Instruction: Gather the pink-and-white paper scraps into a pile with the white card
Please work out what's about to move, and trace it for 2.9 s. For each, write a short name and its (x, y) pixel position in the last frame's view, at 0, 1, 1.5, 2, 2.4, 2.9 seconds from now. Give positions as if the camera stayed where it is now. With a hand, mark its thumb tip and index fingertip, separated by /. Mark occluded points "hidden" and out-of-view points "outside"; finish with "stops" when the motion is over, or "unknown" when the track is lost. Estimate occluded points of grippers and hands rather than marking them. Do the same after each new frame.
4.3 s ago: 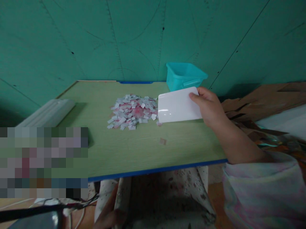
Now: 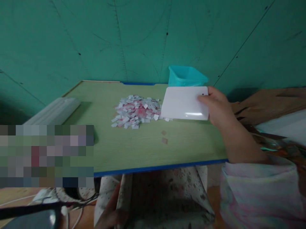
white card: (185, 103) (159, 129) (145, 128) (144, 140) (142, 144) (140, 158)
patterned fabric bin: (166, 198) hidden hidden hidden (158, 205) (159, 204)
pink paper scrap: (164, 141) (161, 149) (148, 164) (148, 165) hidden hidden
right hand: (196, 98)/(197, 95) (173, 127)/(171, 122) (161, 127)/(160, 120) (160, 136)/(158, 130) (157, 140)/(155, 133) (165, 160)/(157, 152)

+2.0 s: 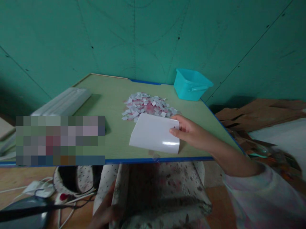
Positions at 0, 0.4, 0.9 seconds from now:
white card: (155, 134) (153, 136) (154, 148)
right hand: (170, 131)/(168, 125) (168, 134)/(166, 128) (177, 151)/(170, 143)

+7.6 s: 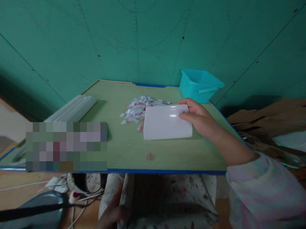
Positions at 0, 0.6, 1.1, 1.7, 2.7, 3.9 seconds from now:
white card: (168, 122) (154, 139) (153, 142) (153, 143) (154, 145) (170, 104)
pile of pink-and-white paper scraps: (142, 108) (151, 112) stops
pink paper scrap: (150, 156) (150, 156) (148, 166) (149, 166) (150, 169) hidden
right hand: (179, 117)/(176, 109) (168, 135)/(164, 130) (167, 138)/(163, 133) (167, 138)/(163, 134) (167, 140)/(163, 136) (183, 105)/(183, 99)

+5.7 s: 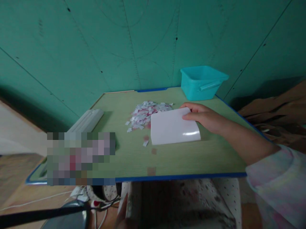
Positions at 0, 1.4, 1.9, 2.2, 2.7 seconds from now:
white card: (175, 127) (162, 151) (163, 154) (163, 157) (172, 108)
patterned fabric bin: (179, 205) (178, 214) stops
left hand: (137, 220)/(129, 190) (134, 215)/(134, 184) (137, 218)/(133, 188) (139, 220)/(136, 184) (136, 221)/(134, 189)
right hand: (182, 117)/(179, 114) (173, 143)/(170, 140) (175, 147)/(172, 142) (178, 149)/(173, 145) (185, 106)/(185, 102)

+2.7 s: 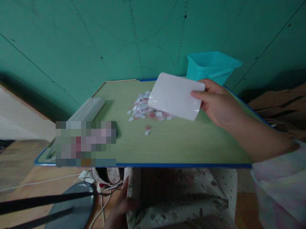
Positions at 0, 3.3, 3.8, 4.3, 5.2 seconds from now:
white card: (176, 96) (184, 89) (182, 92) (179, 105) (180, 110)
pile of pink-and-white paper scraps: (148, 109) (158, 105) (156, 105) (146, 103) (144, 102)
patterned fabric bin: (177, 199) hidden hidden (177, 187) (176, 185)
right hand: (191, 95)/(191, 90) (195, 91)/(193, 86) (195, 92)/(193, 88) (191, 99)/(190, 96) (190, 101)/(190, 100)

